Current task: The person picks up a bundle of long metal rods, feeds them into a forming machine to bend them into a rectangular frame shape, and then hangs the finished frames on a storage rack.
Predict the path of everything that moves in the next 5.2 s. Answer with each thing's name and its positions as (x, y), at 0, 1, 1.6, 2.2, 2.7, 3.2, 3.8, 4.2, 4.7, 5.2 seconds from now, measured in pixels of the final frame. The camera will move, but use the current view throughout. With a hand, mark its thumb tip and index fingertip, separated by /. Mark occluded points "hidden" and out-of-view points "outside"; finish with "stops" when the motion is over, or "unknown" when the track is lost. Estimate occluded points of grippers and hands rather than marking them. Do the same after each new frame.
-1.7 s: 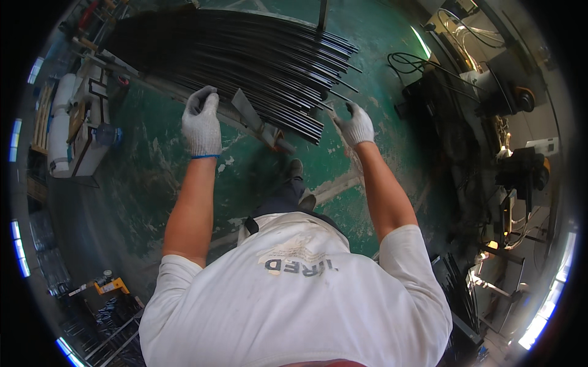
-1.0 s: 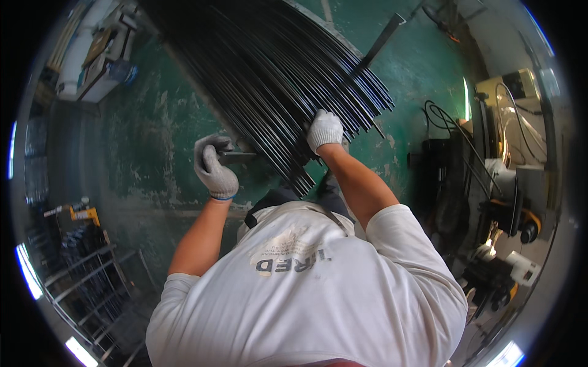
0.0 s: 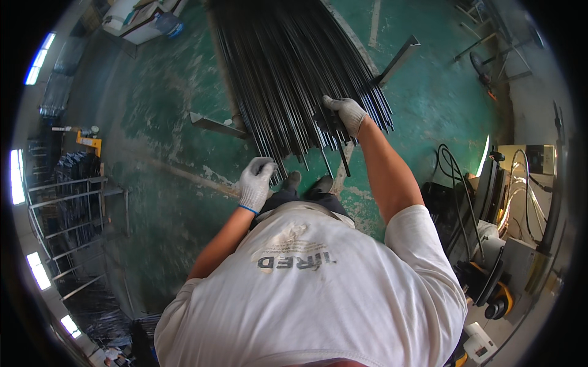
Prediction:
bundle of long black metal rods: (308, 69) (309, 137) (317, 163) (302, 166) (314, 191) (340, 211) (370, 284) (413, 287) (474, 281) (482, 289)
left hand: (269, 164)/(271, 162) (313, 113)/(319, 114) (322, 156)/(330, 153) (306, 154)/(311, 155) (311, 159)/(319, 157) (331, 165)/(337, 166) (365, 142)/(367, 149) (460, 200)/(458, 201) (519, 185)/(520, 188) (517, 198)/(516, 202)
right hand: (325, 99)/(320, 108) (346, 327)/(355, 328) (340, 224)/(343, 225) (333, 193)/(338, 193) (358, 301)/(360, 297) (349, 238)/(350, 237) (372, 332)/(375, 330) (388, 329)/(392, 325) (427, 341)/(428, 338) (464, 325)/(460, 325)

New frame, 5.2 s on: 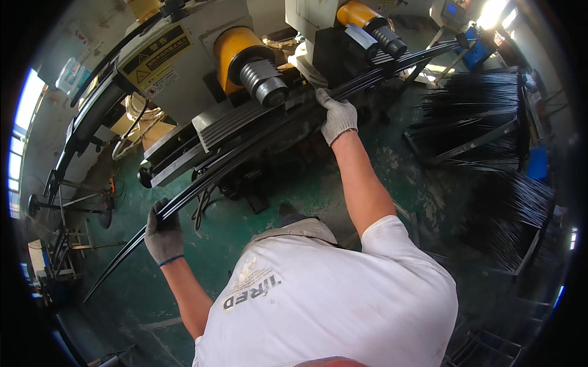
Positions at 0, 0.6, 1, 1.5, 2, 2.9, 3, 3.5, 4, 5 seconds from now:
bundle of long black metal rods: (262, 134) (265, 123) (264, 124) (261, 125) (264, 126) (260, 119) (262, 119) (268, 115) (256, 136) (178, 172)
left hand: (149, 214)/(153, 207) (148, 193)/(152, 186) (159, 172)/(165, 164) (140, 190)/(144, 183) (160, 171)/(167, 163) (158, 171)/(164, 165) (162, 168)/(167, 161) (142, 182)/(147, 175) (170, 162)/(179, 153) (88, 257)/(93, 249)
right hand: (321, 91)/(323, 89) (329, 67)/(332, 71) (313, 72)/(307, 73) (324, 70)/(320, 74) (306, 77)/(301, 78) (300, 79)/(300, 76) (307, 76)/(307, 74) (334, 64)/(333, 70) (326, 71)/(324, 74) (324, 193)/(333, 199)

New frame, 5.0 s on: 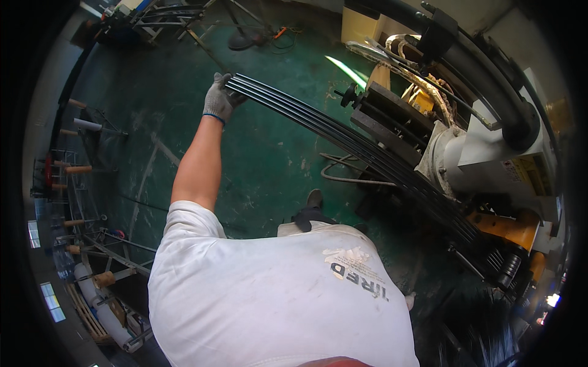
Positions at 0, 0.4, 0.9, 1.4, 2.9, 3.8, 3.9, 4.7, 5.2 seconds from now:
bundle of long black metal rods: (423, 188) (429, 198) (464, 234) (452, 252) (493, 235) (500, 246) (500, 245) (499, 244) (488, 225)
left hand: (217, 74)/(232, 75) (218, 74)/(235, 72) (213, 84)/(232, 83) (386, 217)/(386, 216) (392, 205)/(400, 204) unknown
right hand: (417, 287)/(411, 290) (420, 289)/(410, 289) (431, 265)/(429, 267) (435, 281)/(431, 283) (515, 261)/(517, 260) stops

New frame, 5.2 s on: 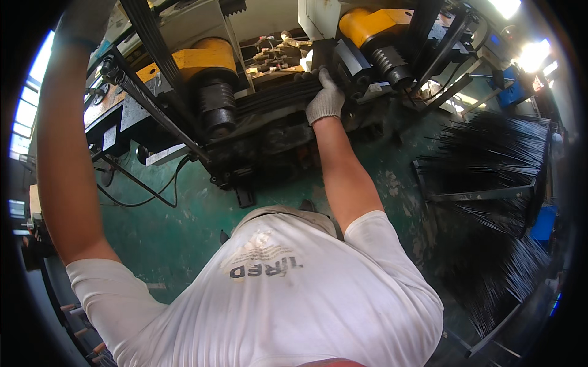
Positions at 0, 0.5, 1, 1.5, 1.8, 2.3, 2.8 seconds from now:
bundle of long black metal rods: (276, 97) (275, 97) (276, 107) (274, 110) (274, 109) (291, 109) (401, 261)
right hand: (326, 70)/(322, 69) (322, 69)/(322, 66) (321, 79)/(316, 79) (319, 80)/(314, 80) (318, 78)/(311, 79) (327, 86)/(322, 85) (430, 256)/(423, 257)

